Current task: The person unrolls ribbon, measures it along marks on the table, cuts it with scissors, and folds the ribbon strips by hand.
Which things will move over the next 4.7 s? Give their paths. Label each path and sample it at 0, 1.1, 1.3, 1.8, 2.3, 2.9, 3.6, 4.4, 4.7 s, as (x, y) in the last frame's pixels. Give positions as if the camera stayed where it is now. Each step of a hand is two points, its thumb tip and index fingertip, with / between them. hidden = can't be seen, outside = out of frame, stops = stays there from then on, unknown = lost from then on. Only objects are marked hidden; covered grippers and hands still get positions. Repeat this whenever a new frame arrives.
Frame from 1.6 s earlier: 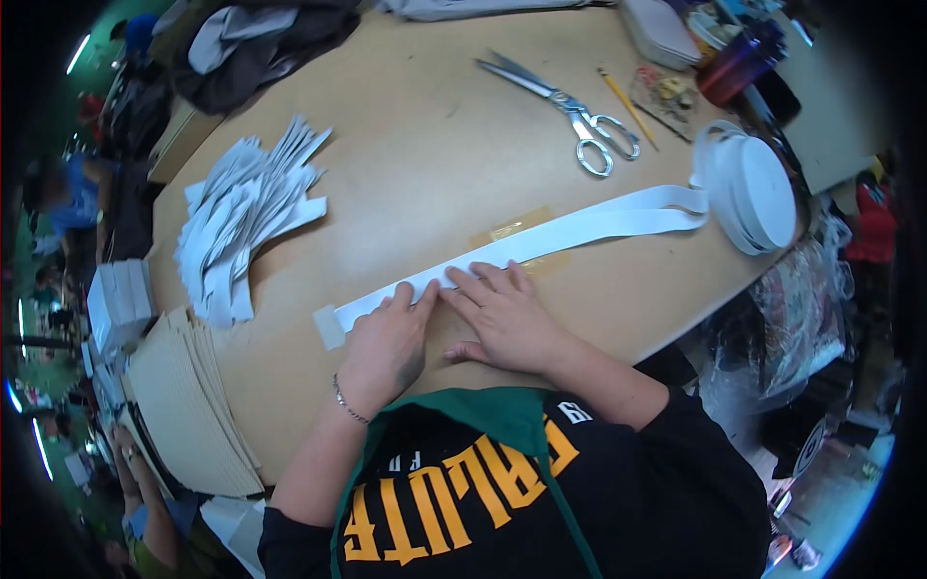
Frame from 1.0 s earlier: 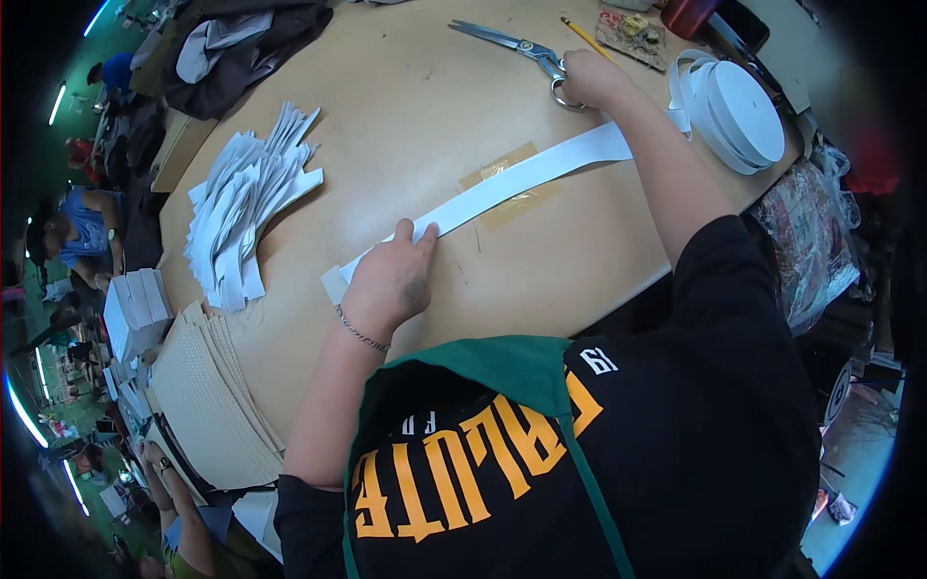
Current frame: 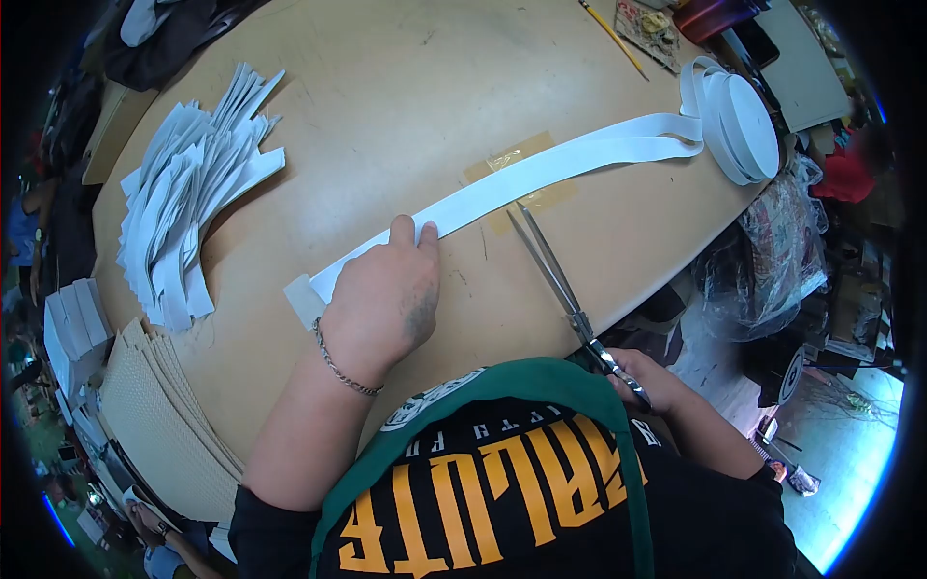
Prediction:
large silver scissors: (577, 318) (552, 276) (554, 279) (554, 274) (551, 267) (591, 28) (569, 28) stops
long doubled white ribbon: (536, 172) (529, 177) (531, 177) (532, 180) (532, 178) (600, 148) (600, 148) (605, 144) (615, 155)
short white ribbon strip: hidden hidden hidden hidden hidden (444, 216) (442, 217) (408, 239) (348, 294)
left hand: (405, 286)/(418, 236) (402, 289)/(417, 235) (401, 291)/(417, 235) (403, 288)/(418, 232) (403, 291)/(417, 232) (405, 294)/(421, 233) (406, 292)/(422, 235) (412, 283)/(411, 244) (426, 284)/(402, 260)
right hand: (594, 383)/(593, 384) (565, 342)/(569, 357) (558, 345)/(574, 360) (566, 338)/(579, 359) (553, 330)/(565, 349) (608, 83)/(627, 85) (504, 255)/(498, 202) (483, 208)/(474, 185) (479, 236)/(481, 231)

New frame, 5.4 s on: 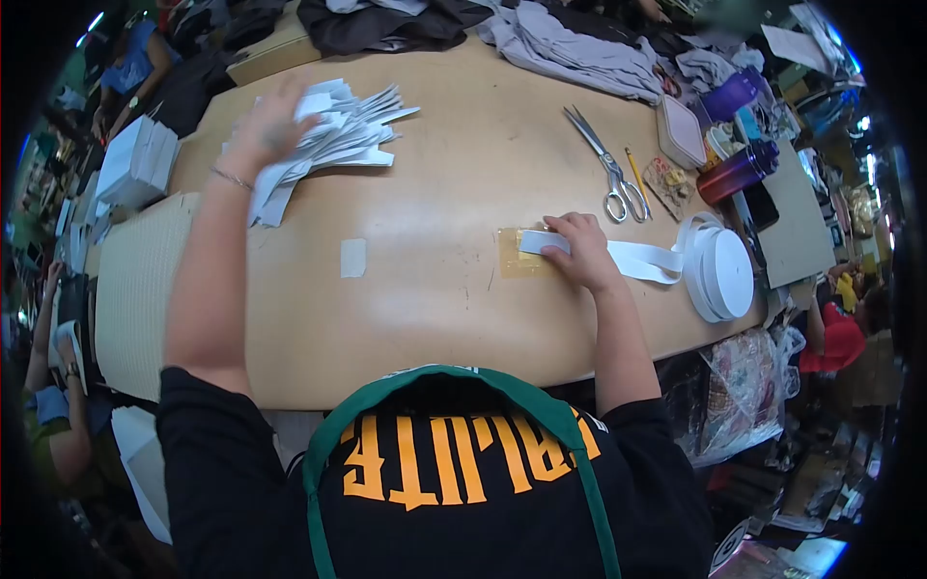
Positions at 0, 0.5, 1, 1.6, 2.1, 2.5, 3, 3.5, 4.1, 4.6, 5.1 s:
long doubled white ribbon: (620, 256) (624, 262) (601, 260) (564, 284) (555, 281) (567, 277) (563, 276) (519, 283) (534, 269) (531, 265) (527, 262)
left hand: (316, 109)/(311, 81) (548, 258)/(553, 240) (494, 281)/(493, 278) (414, 315)/(411, 315) (419, 300)/(417, 298) (425, 274)/(427, 272) (417, 263)/(422, 273) (366, 278)/(377, 282) (357, 284)/(348, 275) (369, 271)/(360, 264) (367, 271)/(359, 266)
right hand: (546, 250)/(548, 230) (546, 263)/(546, 248) (702, 297)/(720, 269) (703, 280)/(727, 254) (448, 313)/(446, 264) (442, 277)/(446, 274) (436, 273)/(440, 270) (389, 284)/(394, 277) (391, 257)/(399, 249) (395, 253)/(402, 244) (394, 254)/(397, 242)

